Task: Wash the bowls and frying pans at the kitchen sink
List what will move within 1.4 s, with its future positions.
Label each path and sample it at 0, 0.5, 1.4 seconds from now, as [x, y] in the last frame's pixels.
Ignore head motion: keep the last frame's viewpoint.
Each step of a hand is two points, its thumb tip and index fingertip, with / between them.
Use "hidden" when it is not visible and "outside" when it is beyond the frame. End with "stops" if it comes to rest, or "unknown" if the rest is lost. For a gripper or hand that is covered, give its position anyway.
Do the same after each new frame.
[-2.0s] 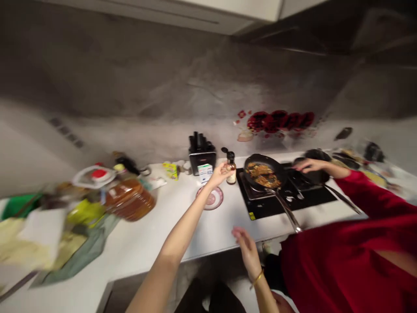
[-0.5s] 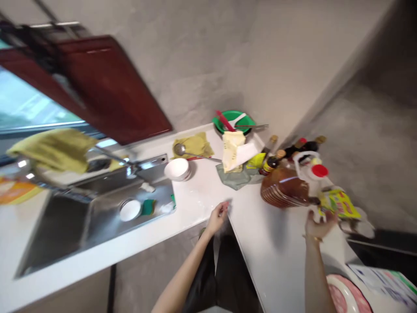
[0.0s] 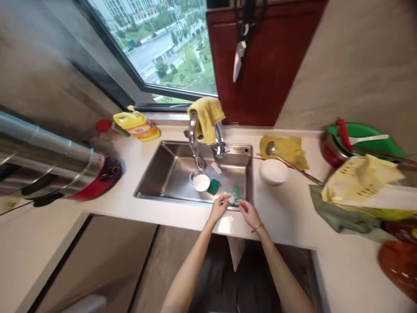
small white bowl: [201, 183] [202, 184] [175, 176]
whitish dish rag: [216, 167] [216, 167] [206, 172]
left hand: [227, 199]/[229, 197] [197, 187]/[196, 184] [170, 179]/[167, 175]
right hand: [241, 206]/[239, 202] [221, 179]/[222, 176] [205, 174]/[202, 169]

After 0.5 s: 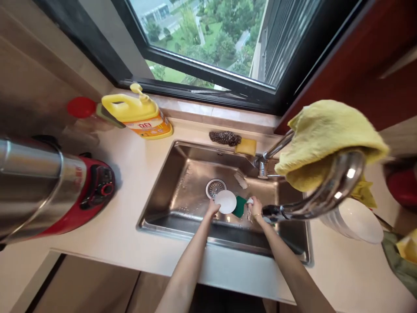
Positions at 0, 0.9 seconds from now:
small white bowl: [225, 202] [193, 191]
whitish dish rag: [241, 179] [228, 183]
left hand: [220, 207]/[216, 200] [188, 197]/[182, 188]
right hand: [250, 197]/[249, 192] [226, 186]/[222, 179]

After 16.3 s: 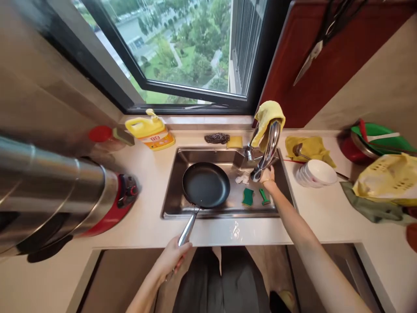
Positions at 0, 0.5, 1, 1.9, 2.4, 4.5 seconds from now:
black frying pan with steel handle: [206, 186] [215, 179] [221, 180] [236, 183] [235, 185] [234, 181]
whitish dish rag: [243, 178] [243, 178] [245, 179] [223, 183] [240, 173] [226, 183]
left hand: [194, 243]/[186, 246] [203, 222]/[200, 221] [195, 212]/[197, 211] [200, 202]/[204, 199] [199, 201]/[205, 198] [205, 202]/[205, 199]

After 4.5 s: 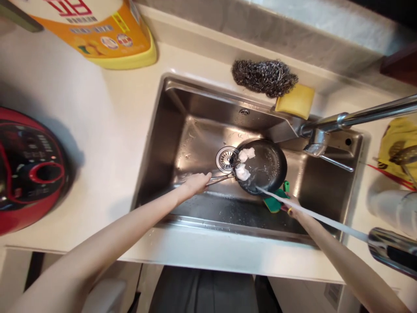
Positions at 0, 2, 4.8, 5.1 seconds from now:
green and yellow sponge: hidden [308, 187] [284, 177] [260, 164]

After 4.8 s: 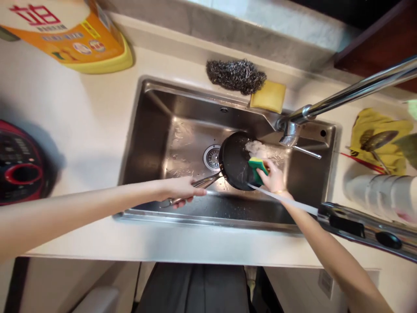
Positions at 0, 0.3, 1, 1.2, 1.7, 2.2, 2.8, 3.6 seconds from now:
black frying pan with steel handle: [242, 162] [241, 161] [239, 163] [243, 163] [248, 167] [241, 165] [241, 170] [244, 168]
green and yellow sponge: [258, 168] [240, 160] [252, 151] [255, 149] [302, 177] [250, 158] [249, 186] [249, 175]
left hand: [210, 194]/[199, 195] [194, 187]/[189, 184] [190, 184]/[194, 178] [195, 193]/[196, 188] [212, 192]/[203, 191] [186, 182]/[193, 177] [187, 181]/[193, 179] [192, 181]/[194, 174]
right hand: [260, 169]/[259, 161] [241, 157]/[246, 151] unknown

